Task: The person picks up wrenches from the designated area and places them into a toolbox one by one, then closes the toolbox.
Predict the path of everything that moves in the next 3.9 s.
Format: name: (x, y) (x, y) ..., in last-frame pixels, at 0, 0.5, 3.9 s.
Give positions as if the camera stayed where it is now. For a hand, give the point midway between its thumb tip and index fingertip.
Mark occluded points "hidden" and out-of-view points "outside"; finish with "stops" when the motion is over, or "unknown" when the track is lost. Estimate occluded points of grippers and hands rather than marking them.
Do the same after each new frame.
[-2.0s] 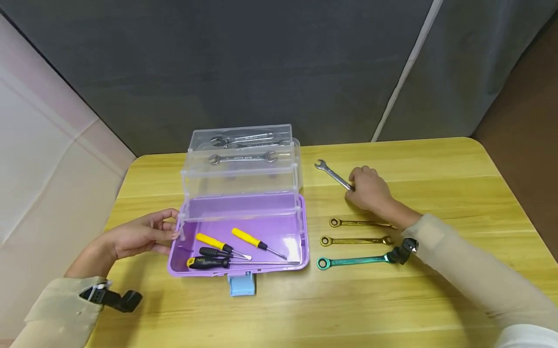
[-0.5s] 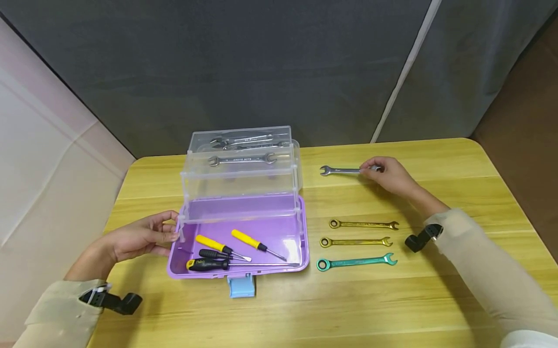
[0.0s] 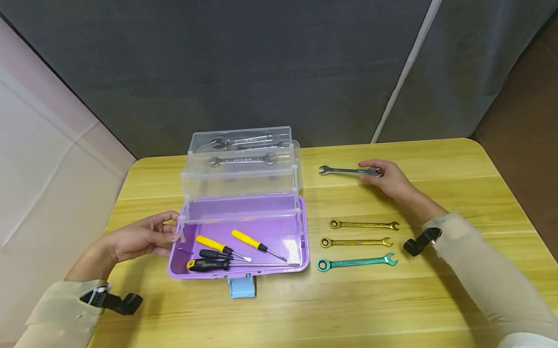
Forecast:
silver open-end wrench: (350, 171) (350, 172) (279, 155)
right hand: (346, 171) (345, 175) (276, 156)

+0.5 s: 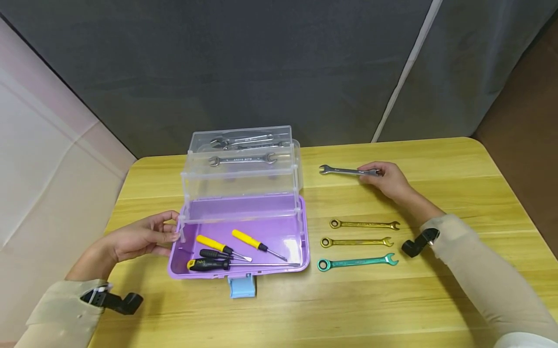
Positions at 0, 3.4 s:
silver open-end wrench: (350, 171) (279, 155)
right hand: (346, 174) (277, 155)

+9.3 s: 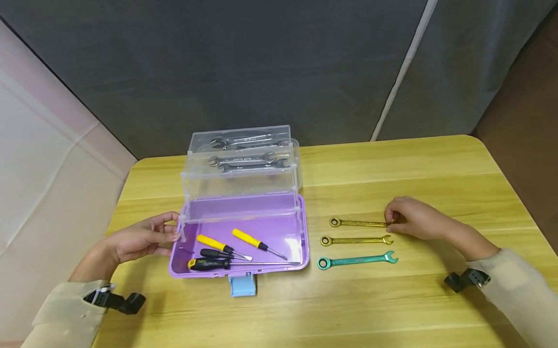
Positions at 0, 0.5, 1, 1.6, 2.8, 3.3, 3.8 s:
gold ratchet wrench: (364, 223) (365, 222) (365, 215) (365, 215) (362, 205) (357, 197) (343, 194)
right hand: (373, 226) (375, 223) (366, 213) (360, 214) (360, 205) (356, 199) (341, 196)

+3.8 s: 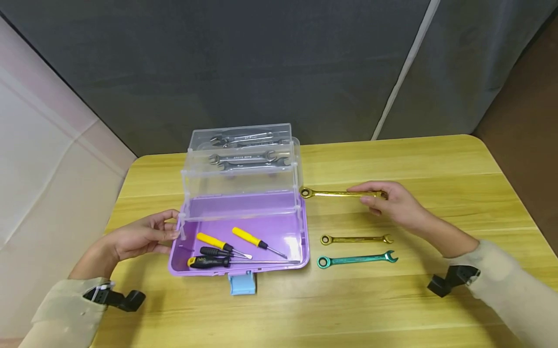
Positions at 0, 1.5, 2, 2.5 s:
gold ratchet wrench: (344, 193) (277, 182) (260, 184) (257, 183)
right hand: (342, 196) (274, 184) (256, 185) (252, 183)

